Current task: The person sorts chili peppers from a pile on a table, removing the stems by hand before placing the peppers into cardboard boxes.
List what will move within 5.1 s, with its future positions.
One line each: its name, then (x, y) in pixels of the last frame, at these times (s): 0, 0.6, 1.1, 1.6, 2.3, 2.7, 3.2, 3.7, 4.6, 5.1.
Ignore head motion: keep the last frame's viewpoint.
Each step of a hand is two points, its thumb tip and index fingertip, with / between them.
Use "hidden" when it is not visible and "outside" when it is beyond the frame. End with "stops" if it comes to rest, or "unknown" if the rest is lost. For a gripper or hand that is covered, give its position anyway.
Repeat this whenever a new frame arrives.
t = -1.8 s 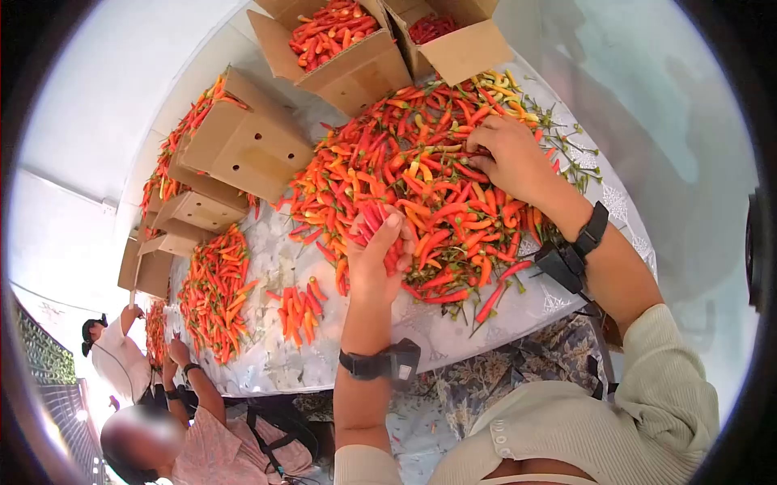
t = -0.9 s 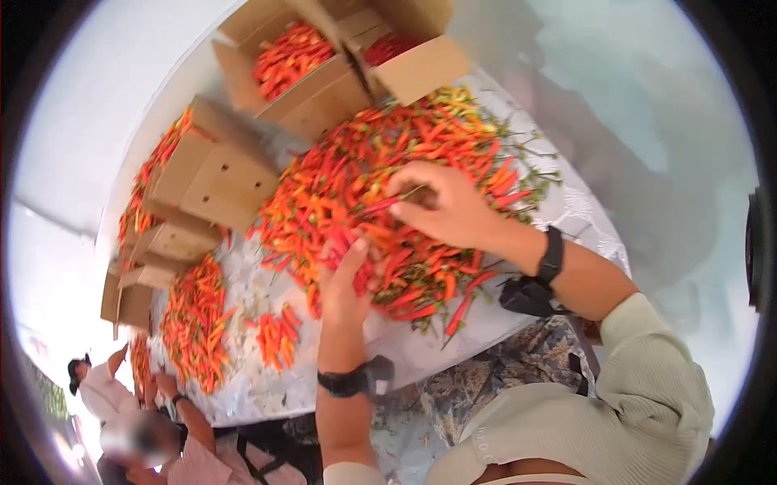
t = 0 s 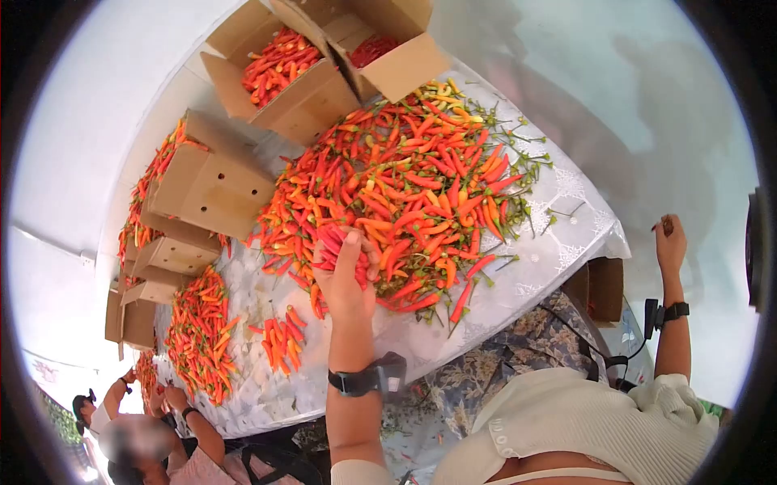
bunch of red chili peppers: (342, 253) (342, 249) (360, 245) (365, 246) (358, 243) (339, 248) (332, 251) (335, 250) stops
slender red chili pepper: hidden hidden hidden hidden (360, 171) (335, 222) (334, 231) (339, 235) (336, 231) (335, 228)
left hand: (349, 233)/(348, 232) (348, 232)/(341, 226) (366, 234)/(358, 229) (368, 230)/(364, 230) (366, 234)/(358, 231) (343, 232)/(339, 224) (330, 231)/(327, 225) (329, 231)/(333, 227) (337, 233)/(335, 227) (332, 238)/(339, 229)
right hand: (660, 222)/(664, 220) (509, 137)/(508, 120) (408, 162)/(410, 161) (422, 159)/(402, 154) (376, 178)/(378, 166) (362, 225)/(351, 208) (364, 242)/(373, 232) (365, 250)/(370, 239) (369, 244)/(377, 235) (370, 248)/(367, 244)

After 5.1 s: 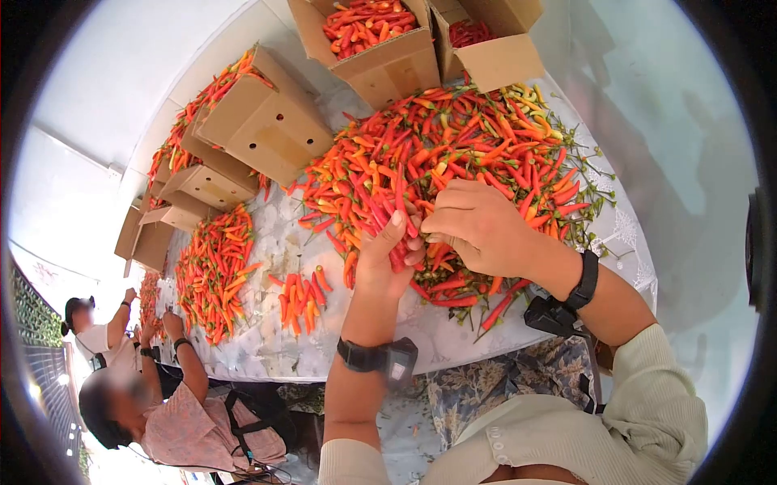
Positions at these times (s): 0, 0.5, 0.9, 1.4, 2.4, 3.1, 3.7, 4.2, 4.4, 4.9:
bunch of red chili peppers: (386, 222) (388, 219) (386, 215) (345, 172) (466, 32) (466, 32) hidden hidden hidden hidden
slender red chili pepper: (402, 204) (374, 194) (374, 190) (390, 97) hidden hidden hidden hidden hidden hidden
orange-red chili pepper: hidden hidden hidden hidden hidden hidden hidden (425, 186) (435, 181) (422, 205)
left hand: (394, 213)/(403, 205) (377, 209)/(386, 207) (382, 208)/(385, 199) (421, 126)/(398, 119) outside (347, 182)/(342, 179) (400, 202)/(387, 191) (407, 206)/(400, 202) (422, 211)/(414, 205) (424, 208)/(414, 194)
right hand: (433, 235)/(433, 231) (612, 74)/(638, 75) (494, 131)/(499, 111) (469, 179)/(471, 156) (473, 180)/(475, 157) (486, 151)/(486, 145) (483, 149)/(480, 134) (448, 197)/(449, 185) (445, 201)/(450, 184) (442, 205)/(442, 189)

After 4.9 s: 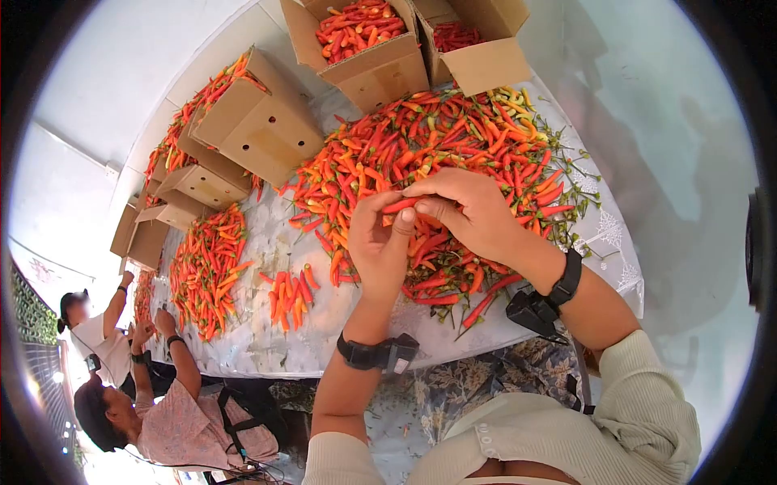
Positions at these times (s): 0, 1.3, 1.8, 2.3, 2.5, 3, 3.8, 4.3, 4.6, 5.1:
orange-red chili pepper: (402, 205) (399, 211) (399, 216) (385, 204) (383, 203) (383, 204) hidden hidden hidden hidden
plump orange chili pepper: hidden hidden hidden (426, 216) (426, 216) (421, 217) (392, 207) (396, 211) (396, 213) (377, 223)
left hand: (405, 208)/(395, 194) (393, 209)/(402, 202) (389, 211)/(403, 213) (368, 199)/(388, 199) (368, 200)/(384, 197) (376, 203)/(383, 195) (389, 207)/(389, 197) (393, 208)/(405, 206) (384, 204)/(402, 207) (373, 204)/(374, 207)
right hand: (421, 204)/(421, 189) (419, 230)/(430, 220) (422, 234)/(428, 228) (486, 136)/(492, 132) (463, 156)/(466, 150) (435, 227)/(439, 206) (423, 217)/(425, 205) (423, 227)/(426, 218) (423, 226)/(424, 219) (455, 161)/(468, 156)

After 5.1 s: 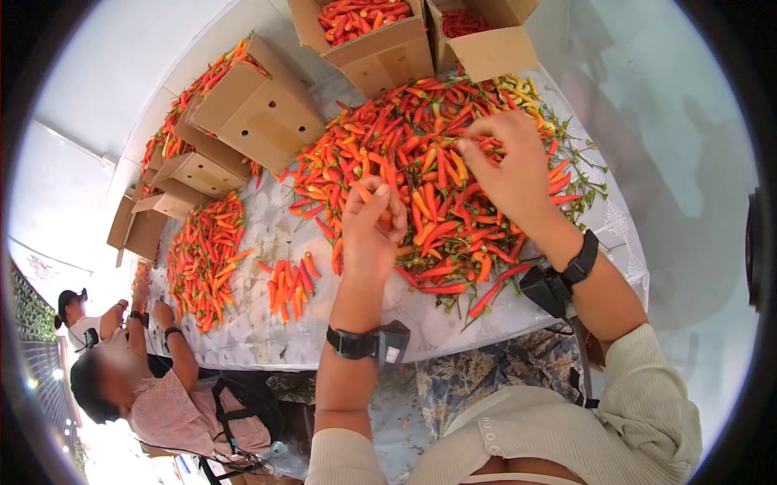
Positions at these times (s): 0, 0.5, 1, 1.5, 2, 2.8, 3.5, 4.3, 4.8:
orange-red chili pepper: hidden (437, 178) (393, 189) (396, 190) (370, 189) hidden hidden hidden hidden
thin orange chili pepper: hidden hidden hidden hidden (422, 204) (401, 200) (388, 191) (375, 183) (379, 188)
bunch of orange chili peppers: (374, 204) (391, 203) (389, 204) (389, 208) (377, 207) (388, 209) (386, 207) (379, 205) (379, 197)
left hand: (379, 188)/(380, 191) (407, 194)/(408, 192) (410, 191)/(404, 184) (390, 184)/(406, 190) (378, 185)/(384, 192) (414, 196)/(409, 183) (397, 192)/(403, 186) (386, 182)/(390, 188) (397, 189)/(395, 181)
right hand: (465, 146)/(478, 141) (445, 197)/(457, 187) (430, 203)/(432, 190) (428, 207)/(431, 199) (482, 130)/(488, 116) (430, 197)/(426, 183) (425, 217)/(431, 210) (441, 207)/(426, 192) (430, 191)/(434, 170)

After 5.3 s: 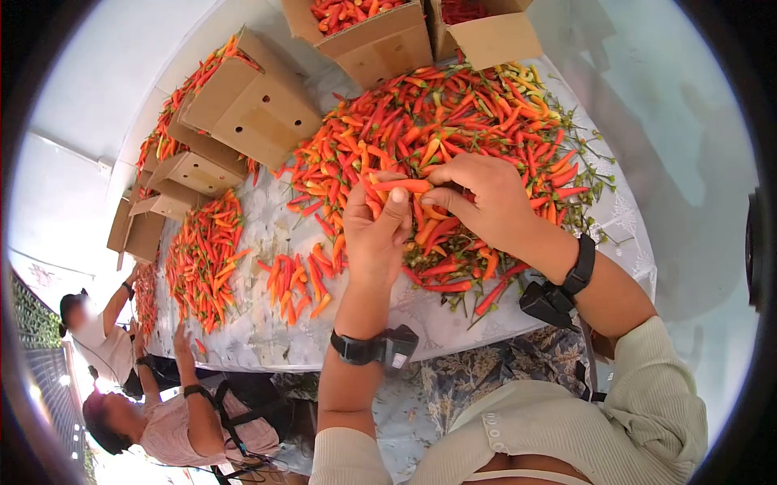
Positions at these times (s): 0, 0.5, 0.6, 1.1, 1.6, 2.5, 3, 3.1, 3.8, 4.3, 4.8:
orange-red chili pepper: (404, 186) (402, 192) (405, 194) (372, 187) (369, 187) hidden hidden hidden hidden hidden hidden
yellow-orange chili pepper: hidden hidden hidden (427, 204) (424, 198) (397, 186) (397, 191) (396, 190) (359, 192) hidden hidden
curved red chili pepper: hidden hidden hidden hidden hidden hidden hidden hidden (442, 228) (412, 191) (398, 186)
left hand: (396, 188)/(398, 177) (398, 188)/(408, 183) (394, 186)/(406, 185) (379, 183)/(379, 178) (385, 179)/(384, 181) (399, 187)/(396, 180) (404, 192)/(407, 186) (400, 192)/(406, 188) (380, 183)/(377, 180) (413, 188)/(406, 180) (404, 187)/(396, 176)
right hand: (429, 203)/(441, 187) (431, 218)/(441, 205) (429, 220)/(438, 208) (458, 156)/(462, 131) (436, 214)/(444, 197) (430, 205)/(439, 195) (429, 214)/(438, 204) (430, 217)/(439, 208) (453, 228)/(460, 215) (437, 194)/(434, 176) (432, 198)/(441, 193)

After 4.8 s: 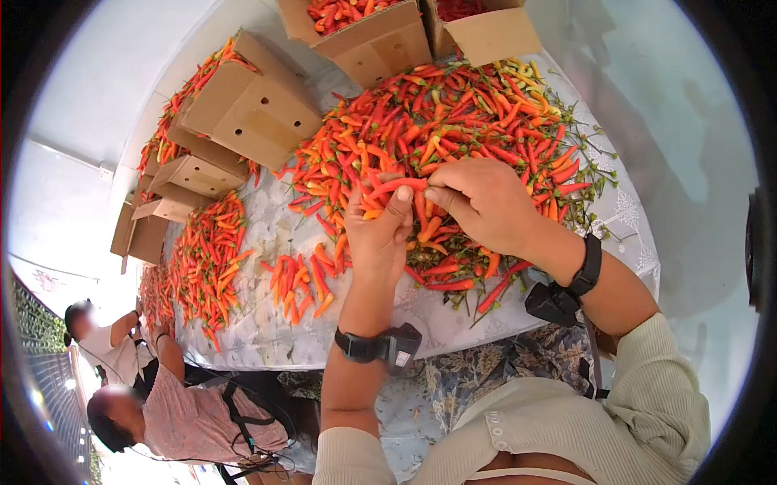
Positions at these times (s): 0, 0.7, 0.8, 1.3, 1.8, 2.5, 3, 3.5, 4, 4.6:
curved red chili pepper: (397, 186) (378, 183) (369, 186) (372, 194) hidden hidden hidden hidden hidden hidden
long orange chili pepper: hidden hidden hidden hidden (393, 188) (392, 189) (391, 194) (361, 187) hidden hidden
left hand: (403, 187)/(395, 176) (389, 185)/(392, 184) (385, 186)/(382, 181) (398, 183)/(398, 181) (411, 191)/(404, 181) (397, 197)/(404, 188) (389, 200)/(407, 197) (369, 186)/(369, 179) (383, 183)/(378, 184) (399, 192)/(390, 178)
right hand: (431, 198)/(440, 192) (442, 194)/(443, 185) (461, 152)/(466, 137) (458, 168)/(467, 157) (436, 199)/(441, 188) (433, 212)/(438, 202) (430, 215)/(431, 208) (473, 135)/(474, 120) (431, 224)/(427, 214) (429, 206)/(433, 198)

